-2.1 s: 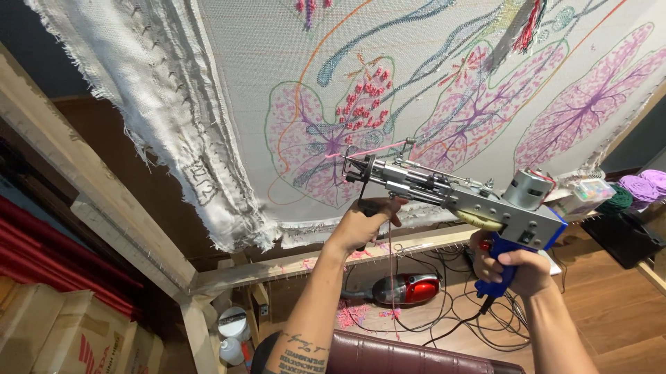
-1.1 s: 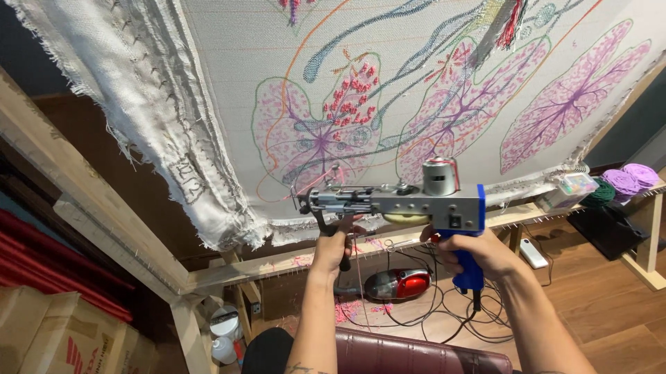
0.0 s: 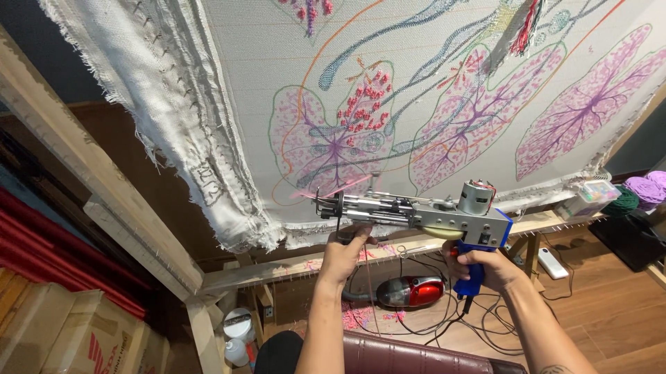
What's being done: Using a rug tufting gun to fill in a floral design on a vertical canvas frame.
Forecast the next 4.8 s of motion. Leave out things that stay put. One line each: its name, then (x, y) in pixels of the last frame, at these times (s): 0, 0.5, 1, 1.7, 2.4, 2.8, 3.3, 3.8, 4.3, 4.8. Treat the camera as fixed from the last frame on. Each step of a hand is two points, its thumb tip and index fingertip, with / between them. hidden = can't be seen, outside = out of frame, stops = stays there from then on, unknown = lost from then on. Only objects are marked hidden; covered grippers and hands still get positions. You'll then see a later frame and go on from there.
silver and blue tufting gun: (440, 219) (445, 217) (454, 213) (447, 192) (438, 184) (429, 177) (403, 175) (404, 167) (443, 176) (463, 183)
left hand: (368, 229)/(373, 229) (376, 232)/(378, 230) (385, 241)/(383, 240) (389, 197)/(384, 207) (388, 185)/(380, 194) (383, 180)/(375, 191) (373, 174)/(369, 172) (369, 165)/(368, 162) (397, 174)/(404, 180) (412, 183)/(403, 181)
right hand: (461, 260)/(447, 247) (469, 258)/(454, 237) (480, 257)/(465, 236) (468, 241)/(467, 238) (453, 232)/(452, 229) (441, 226)/(441, 225) (411, 218)/(414, 218) (413, 213)/(417, 199) (463, 229)/(455, 211) (480, 243)/(471, 228)

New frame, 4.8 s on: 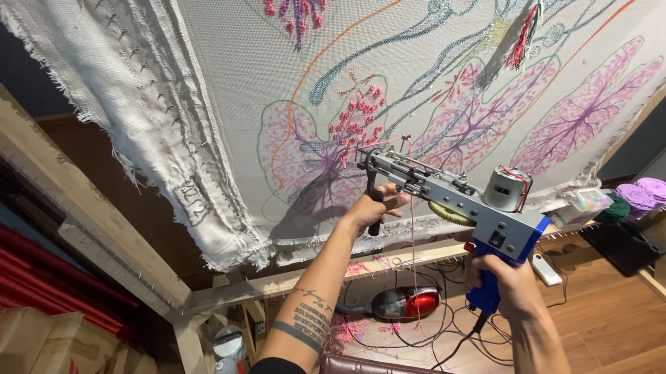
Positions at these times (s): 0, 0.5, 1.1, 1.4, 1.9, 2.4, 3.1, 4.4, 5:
silver and blue tufting gun: (458, 201) (476, 201) (462, 205) (451, 206) (442, 200) (410, 188) (405, 184) (487, 194) (479, 205)
left hand: (406, 200)/(397, 196) (412, 201)/(416, 200) (407, 208)/(410, 212) (405, 208)/(406, 211) (400, 202)/(402, 205) (385, 186)/(381, 186) (378, 178)/(376, 179) (381, 174)/(373, 178) (341, 159)/(337, 159)
right hand: (477, 264)/(467, 247) (491, 265)/(476, 236) (484, 270)/(471, 254) (474, 268)/(463, 253) (463, 260)/(452, 243) (419, 236)/(425, 245) (408, 227)/(410, 240) (502, 260)/(484, 230) (497, 272)/(482, 242)

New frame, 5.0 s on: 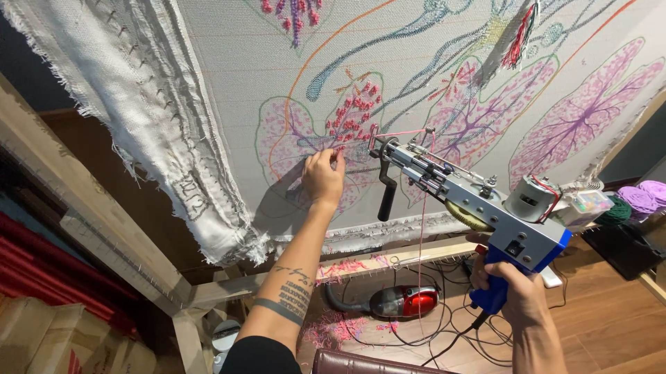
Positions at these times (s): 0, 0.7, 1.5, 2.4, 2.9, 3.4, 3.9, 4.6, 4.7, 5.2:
silver and blue tufting gun: (473, 204) (474, 208) (463, 211) (455, 215) (450, 216) (454, 218) (442, 203) (430, 195) (426, 192) (400, 186)
left hand: (339, 157)/(335, 156) (351, 153)/(345, 145) (348, 155)/(343, 147) (337, 158)/(341, 160) (394, 210)/(394, 212) (400, 221)/(399, 224) (393, 198)/(394, 204) (390, 192)/(386, 193) (388, 190)/(385, 191) (369, 181)/(370, 180)
right hand: (489, 270)/(476, 240) (491, 274)/(477, 247) (482, 277)/(473, 252) (474, 279)/(464, 256) (475, 278)/(458, 254) (479, 277)/(460, 251) (466, 263)/(460, 237) (446, 246)/(447, 237) (440, 242)/(442, 237) (403, 232)/(407, 245)

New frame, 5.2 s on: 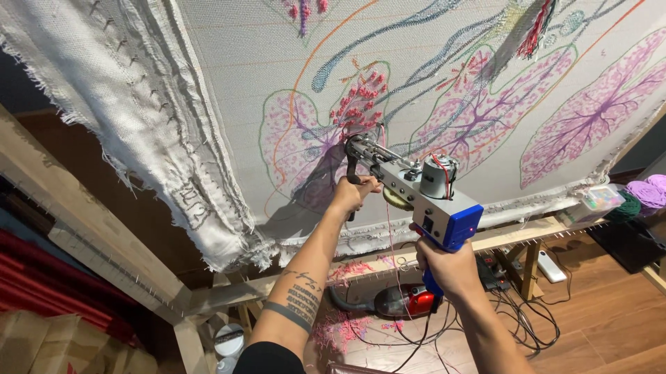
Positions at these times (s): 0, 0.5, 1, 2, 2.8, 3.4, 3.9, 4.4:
silver and blue tufting gun: (408, 189) (414, 183) (463, 195) (488, 204) (377, 252) (385, 292) (392, 292) (382, 283)
left hand: (373, 182)/(373, 180) (381, 176)/(380, 174) (408, 201)/(415, 198) (418, 204)/(416, 206) (324, 278)/(338, 284) (334, 307)/(332, 290) (341, 297)/(342, 299) (332, 295)/(342, 294)
right hand: (415, 245)/(420, 261) (422, 241)/(430, 258) (489, 261)/(473, 238) (513, 276)/(491, 244) (397, 180)/(388, 170) (355, 176)/(351, 142) (350, 148)/(356, 145) (360, 148)/(363, 149)

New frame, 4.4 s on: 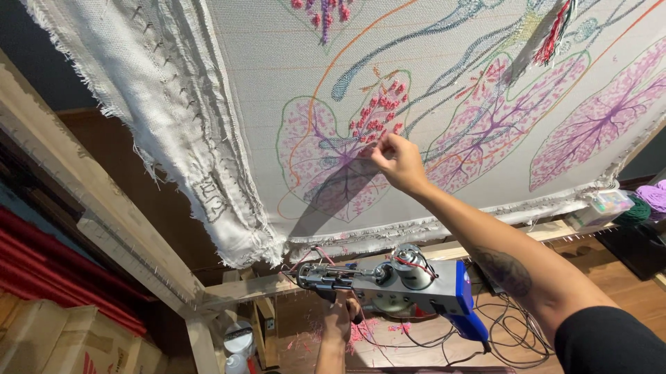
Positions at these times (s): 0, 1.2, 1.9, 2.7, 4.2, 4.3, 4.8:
silver and blue tufting gun: (390, 287) (422, 230) (451, 229) (473, 234) stops
left hand: (341, 297)/(351, 296) (356, 254)/(360, 258) (374, 262)/(384, 259) (388, 264)/(394, 273) (392, 257)/(400, 250) (393, 256)/(401, 249) (398, 258)/(406, 251)
right hand: (373, 152)/(377, 153) (457, 256)/(454, 257) (481, 270)/(471, 266) (503, 278)/(483, 267) (507, 275)/(488, 263) (507, 274)/(488, 263) (510, 276)/(497, 271)

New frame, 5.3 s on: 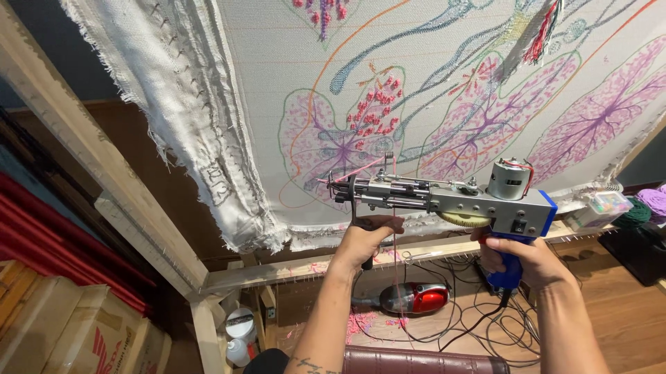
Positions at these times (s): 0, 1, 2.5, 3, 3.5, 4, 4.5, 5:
silver and blue tufting gun: (465, 206) (472, 207) (498, 197) (504, 196) (497, 198) (502, 199) (475, 193) (461, 190)
left hand: (392, 228)/(400, 223) (399, 228)/(405, 223) (352, 171)/(356, 162) (350, 173)/(358, 160) (422, 212)/(424, 201) (427, 219)/(422, 221) (408, 199)/(403, 207) (403, 194)/(393, 202)
right hand: (492, 245)/(476, 237) (500, 247)/(492, 243) (526, 243)/(517, 236) (528, 244)/(513, 230) (526, 244)/(517, 233) (530, 246)/(513, 235) (500, 240)/(504, 230) (481, 235)/(480, 222)

